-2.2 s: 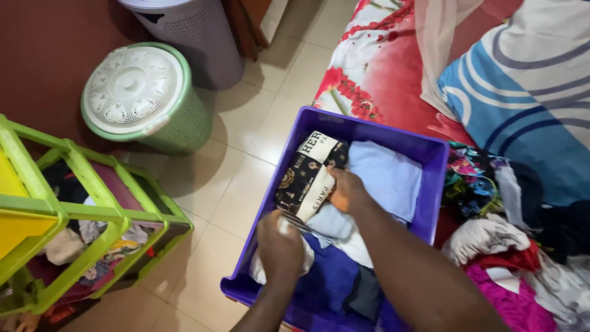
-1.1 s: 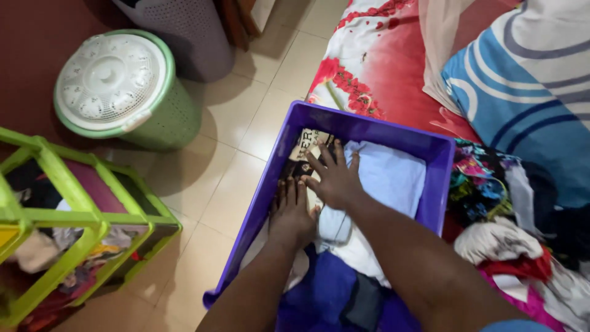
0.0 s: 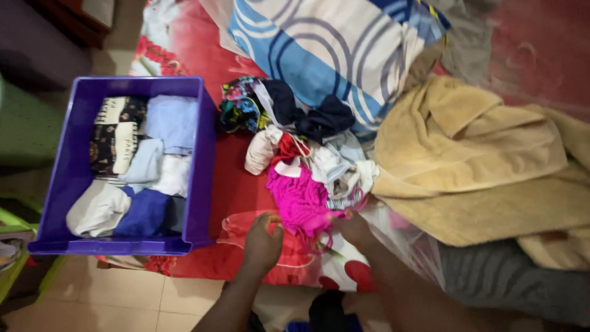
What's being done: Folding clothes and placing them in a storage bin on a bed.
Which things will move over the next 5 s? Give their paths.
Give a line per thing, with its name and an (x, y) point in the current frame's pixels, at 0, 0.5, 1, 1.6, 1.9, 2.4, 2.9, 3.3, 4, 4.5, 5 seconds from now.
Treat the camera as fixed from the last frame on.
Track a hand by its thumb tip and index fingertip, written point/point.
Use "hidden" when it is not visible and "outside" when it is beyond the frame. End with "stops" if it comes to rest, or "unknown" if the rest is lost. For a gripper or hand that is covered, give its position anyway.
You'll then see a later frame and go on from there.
bright pink strappy top: (301, 201) (261, 201) (271, 231) (286, 263) (273, 303) (277, 215) (290, 220) (291, 233) (292, 235) (306, 225) (332, 226)
left hand: (279, 227)/(277, 220) (261, 222)/(260, 197) (226, 184)/(250, 183) (211, 204)/(231, 191) (290, 258)/(297, 233) (204, 177)/(213, 165) (260, 208)/(249, 194) (280, 206)/(287, 195) (279, 248)/(272, 209) (254, 209)/(215, 188) (300, 220)/(313, 205)
right hand: (331, 220)/(334, 219) (266, 203)/(262, 193) (324, 200)/(341, 176) (438, 151)/(428, 160) (288, 247)/(268, 199) (349, 175)/(347, 168) (315, 167)/(299, 169) (325, 196)/(316, 191) (325, 204)/(303, 196) (339, 192)/(295, 189) (358, 227)/(322, 207)

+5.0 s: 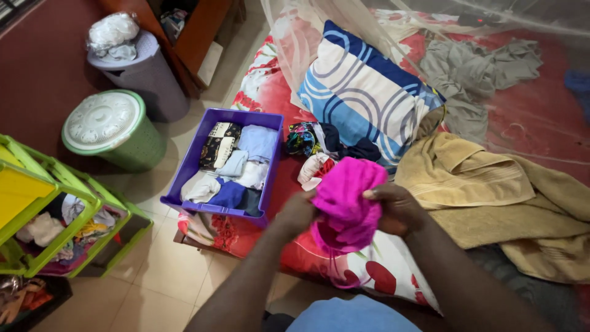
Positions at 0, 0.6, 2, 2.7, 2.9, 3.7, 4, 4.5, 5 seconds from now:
bright pink strappy top: (348, 205) (312, 196) (310, 187) (315, 169) (322, 179) (332, 178) (305, 193) (319, 182) (386, 168)
left hand: (325, 206)/(335, 198) (296, 152)/(304, 168) (215, 163)/(217, 159) (202, 132)/(212, 129) (214, 142)/(217, 140) (222, 130)/(229, 128) (276, 132)/(286, 134) (274, 155)/(277, 148) (297, 200)/(302, 197)
right hand: (365, 193)/(344, 184) (366, 185)/(367, 188) (407, 160)/(393, 155) (413, 152)/(411, 140) (425, 163)/(426, 160) (433, 149)/(430, 150) (356, 168)/(358, 165) (337, 127)/(318, 132) (460, 102)/(427, 107)

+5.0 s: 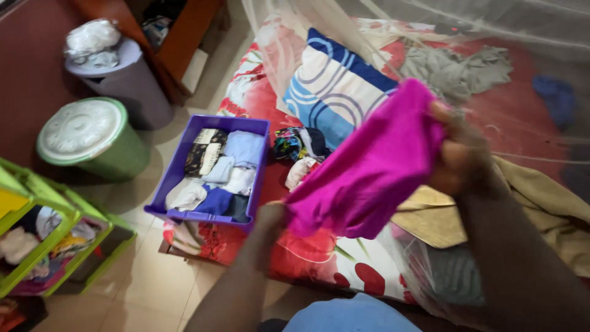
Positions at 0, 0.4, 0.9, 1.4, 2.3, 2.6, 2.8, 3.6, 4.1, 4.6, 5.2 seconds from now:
bright pink strappy top: (371, 171) (357, 206) (323, 191) (281, 217) (339, 218) (323, 198) (319, 192) (286, 197) (313, 185) (310, 160) (315, 196)
left hand: (287, 205)/(292, 202) (257, 174)/(271, 174) (258, 179)/(254, 142) (283, 166)/(280, 139) (311, 174)/(308, 168) (251, 148)/(249, 152) (249, 152)/(255, 156) (232, 143)/(227, 146) (234, 142)/(235, 148) (274, 186)/(275, 174) (241, 178)/(248, 178)
right hand: (435, 106)/(405, 111) (447, 182)/(442, 181) (409, 186)/(407, 189) (295, 177)/(292, 164) (343, 195)/(336, 173) (381, 186)/(384, 177) (376, 162)/(373, 158) (401, 126)/(383, 127) (383, 117)/(375, 132) (355, 167)/(342, 165) (365, 156)/(357, 156)

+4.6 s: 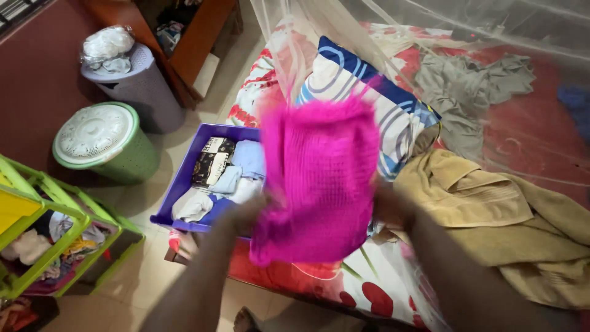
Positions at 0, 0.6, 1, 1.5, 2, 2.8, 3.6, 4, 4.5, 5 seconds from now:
bright pink strappy top: (318, 180) (322, 219) (295, 207) (291, 240) (312, 211) (335, 212) (331, 222) (335, 228) (333, 224) (320, 222)
left hand: (279, 206)/(281, 192) (246, 196)/(253, 196) (216, 172)/(239, 169) (249, 228)/(243, 204) (240, 201)/(240, 189) (305, 228)/(298, 217) (230, 211)/(242, 209) (291, 221)/(283, 212) (234, 198)/(249, 197) (257, 215)/(267, 208)
right hand: (365, 191)/(351, 188) (376, 180)/(367, 179) (366, 189)/(364, 191) (358, 204)/(352, 190) (379, 170)/(377, 163) (338, 177)/(332, 169) (395, 193)/(385, 188) (347, 207)/(342, 202) (427, 172)/(423, 162) (385, 196)/(378, 177)

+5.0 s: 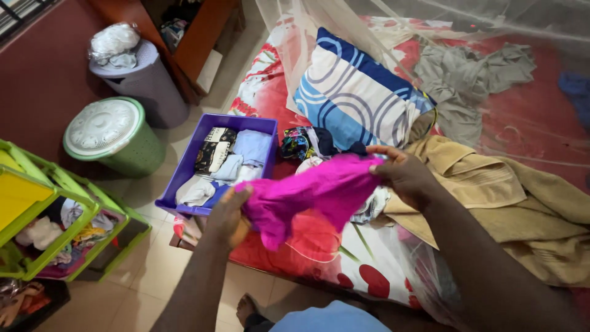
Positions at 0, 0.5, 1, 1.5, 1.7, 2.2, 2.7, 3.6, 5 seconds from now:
bright pink strappy top: (309, 196) (301, 190) (319, 182) (289, 183) (291, 185) (302, 193) (295, 188) (310, 213) (298, 214)
left hand: (248, 189)/(258, 183) (218, 181)/(220, 169) (223, 177)/(232, 168) (283, 155)/(284, 138) (263, 167)/(264, 149) (259, 155)/(263, 160) (267, 147)/(264, 148) (306, 193)/(304, 186) (274, 221)/(271, 211)
right hand: (371, 170)/(365, 154) (371, 167)/(367, 158) (384, 128)/(384, 130) (296, 166)/(300, 141) (328, 177)/(323, 167) (330, 158)/(324, 155) (324, 173)/(306, 169) (335, 161)/(313, 170) (332, 199)/(318, 186)

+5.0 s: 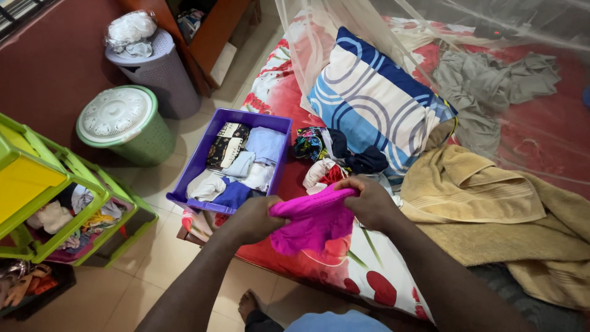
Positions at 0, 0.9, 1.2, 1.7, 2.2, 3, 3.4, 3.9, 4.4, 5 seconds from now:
bright pink strappy top: (313, 219) (328, 191) (316, 191) (255, 195) (236, 192) (243, 142) (248, 141) (253, 142) (243, 143) (243, 143)
white and grey striped garment: (389, 187) (389, 187) (389, 187) (389, 187) (389, 187) (389, 187) (389, 187) (389, 187) (389, 187) (367, 209)
left hand: (289, 225)/(285, 214) (265, 173)/(263, 173) (290, 193)/(303, 198) (259, 190)/(257, 183) (236, 192)/(224, 187) (238, 140)/(224, 137) (254, 159)/(246, 141) (255, 161)/(246, 145) (246, 179)/(241, 161) (256, 200)/(256, 195)
right hand: (348, 206)/(334, 192) (345, 187)/(334, 178) (329, 200)/(323, 192) (297, 200)/(289, 194) (251, 189)/(247, 187) (254, 140)/(256, 141) (261, 148)/(268, 144) (248, 149)/(256, 138) (235, 165)/(247, 153) (353, 224)/(357, 213)

